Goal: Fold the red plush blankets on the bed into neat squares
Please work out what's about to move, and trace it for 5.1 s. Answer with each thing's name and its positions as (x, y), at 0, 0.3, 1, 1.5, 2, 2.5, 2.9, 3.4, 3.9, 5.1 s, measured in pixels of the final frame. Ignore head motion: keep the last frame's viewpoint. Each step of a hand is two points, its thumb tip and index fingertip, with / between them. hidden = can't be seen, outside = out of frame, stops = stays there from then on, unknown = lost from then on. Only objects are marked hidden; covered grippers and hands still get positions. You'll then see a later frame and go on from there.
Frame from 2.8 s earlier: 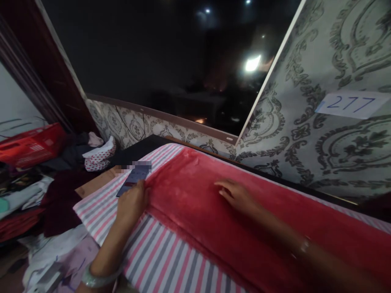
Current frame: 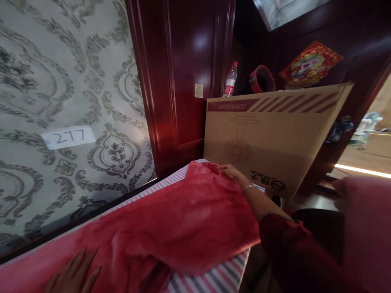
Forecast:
red plush blanket: (134, 240) (140, 236) (152, 251) (149, 275) (126, 292) (134, 273) (113, 279) (113, 286) (121, 279) (157, 253)
right hand: (216, 170)/(216, 169) (226, 153)/(226, 152) (216, 113)/(214, 109) (190, 153)/(190, 146) (205, 227)/(203, 218) (213, 219)/(208, 204) (236, 251)/(235, 248) (232, 233)/(224, 233) (233, 241)/(225, 221) (238, 259)/(222, 235)

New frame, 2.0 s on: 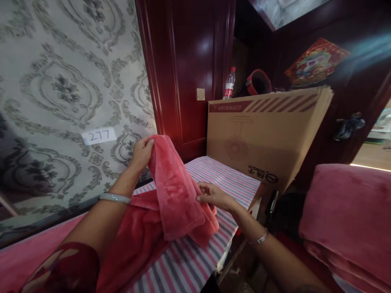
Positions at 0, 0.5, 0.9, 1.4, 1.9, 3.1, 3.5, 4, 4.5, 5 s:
red plush blanket: (144, 228) (147, 229) (134, 229) (136, 227) (140, 223) (163, 220) (165, 207) (168, 200) (193, 190) (187, 205)
left hand: (153, 141)/(156, 145) (167, 168)/(167, 166) (203, 219)/(204, 216) (213, 213)/(216, 216) (206, 211)/(208, 214) (181, 171)/(178, 177) (164, 136)/(164, 135) (158, 91)/(158, 99) (202, 133)/(202, 130) (192, 165)/(192, 164)
right hand: (196, 197)/(196, 193) (207, 199)/(204, 189) (222, 221)/(223, 221) (217, 204)/(213, 206) (217, 209)/(214, 199) (223, 226)/(212, 208) (251, 153)/(246, 140) (254, 119)/(252, 104) (251, 153)/(249, 149) (243, 171)/(242, 169)

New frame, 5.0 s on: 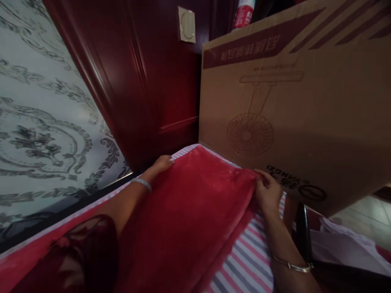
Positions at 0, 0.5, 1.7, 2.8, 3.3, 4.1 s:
red plush blanket: (159, 240) (139, 252) outside outside (102, 275) (119, 254)
left hand: (174, 162)/(175, 160) (155, 170)/(156, 170) outside outside/(153, 291) outside/(178, 281) (203, 259)/(217, 243)
right hand: (258, 177)/(253, 170) (264, 179)/(261, 171) unknown

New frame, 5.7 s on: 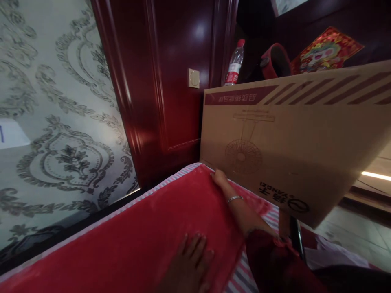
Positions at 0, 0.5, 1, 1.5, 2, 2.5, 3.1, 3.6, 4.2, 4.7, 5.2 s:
red plush blanket: (137, 248) (147, 244) (152, 249) (150, 247) (152, 248) (145, 260) (128, 252) outside outside outside outside
left hand: (206, 278)/(213, 251) (209, 261)/(214, 253) (137, 200)/(138, 205) (131, 195)/(128, 201) (135, 202)/(132, 209) (138, 200)/(133, 207) (210, 255)/(215, 245) outside/(198, 284) unknown
right hand: (209, 174)/(212, 172) (202, 169)/(205, 170) (205, 166)/(205, 169) (203, 160)/(203, 159) (214, 173)/(217, 176) (236, 185)/(239, 186) (250, 191)/(252, 191) (238, 211)/(234, 202) outside outside outside

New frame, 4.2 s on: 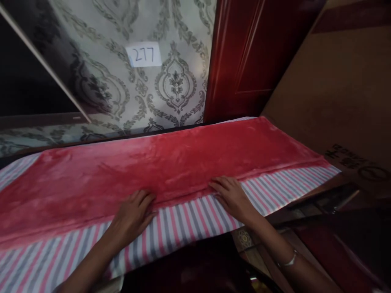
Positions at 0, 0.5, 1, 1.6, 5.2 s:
red plush blanket: (165, 167) (163, 168) (167, 168) (180, 169) (193, 160)
left hand: (155, 208)/(156, 196) (149, 206)/(150, 204) (144, 206)/(149, 207) (101, 230)/(106, 210) (98, 144)/(94, 141)
right hand: (217, 192)/(209, 183) (216, 187)/(209, 183) (213, 190)/(208, 190) (201, 210)/(191, 196) (174, 193)/(170, 185)

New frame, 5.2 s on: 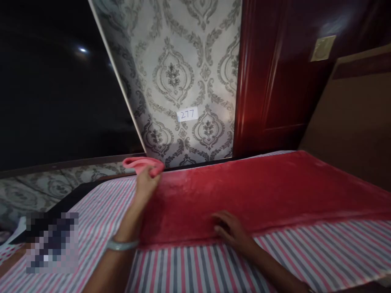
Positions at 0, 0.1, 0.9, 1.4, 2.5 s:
red plush blanket: (232, 194) (241, 193) (251, 194) (252, 194) (248, 193)
left hand: (161, 175)/(159, 172) (196, 198)/(198, 192) (211, 212)/(217, 206) (219, 206)/(222, 206) (186, 176)/(183, 170)
right hand: (215, 227)/(210, 217) (226, 205)/(220, 200) (202, 172)/(204, 164) (211, 175)/(214, 168) (196, 170)/(198, 159)

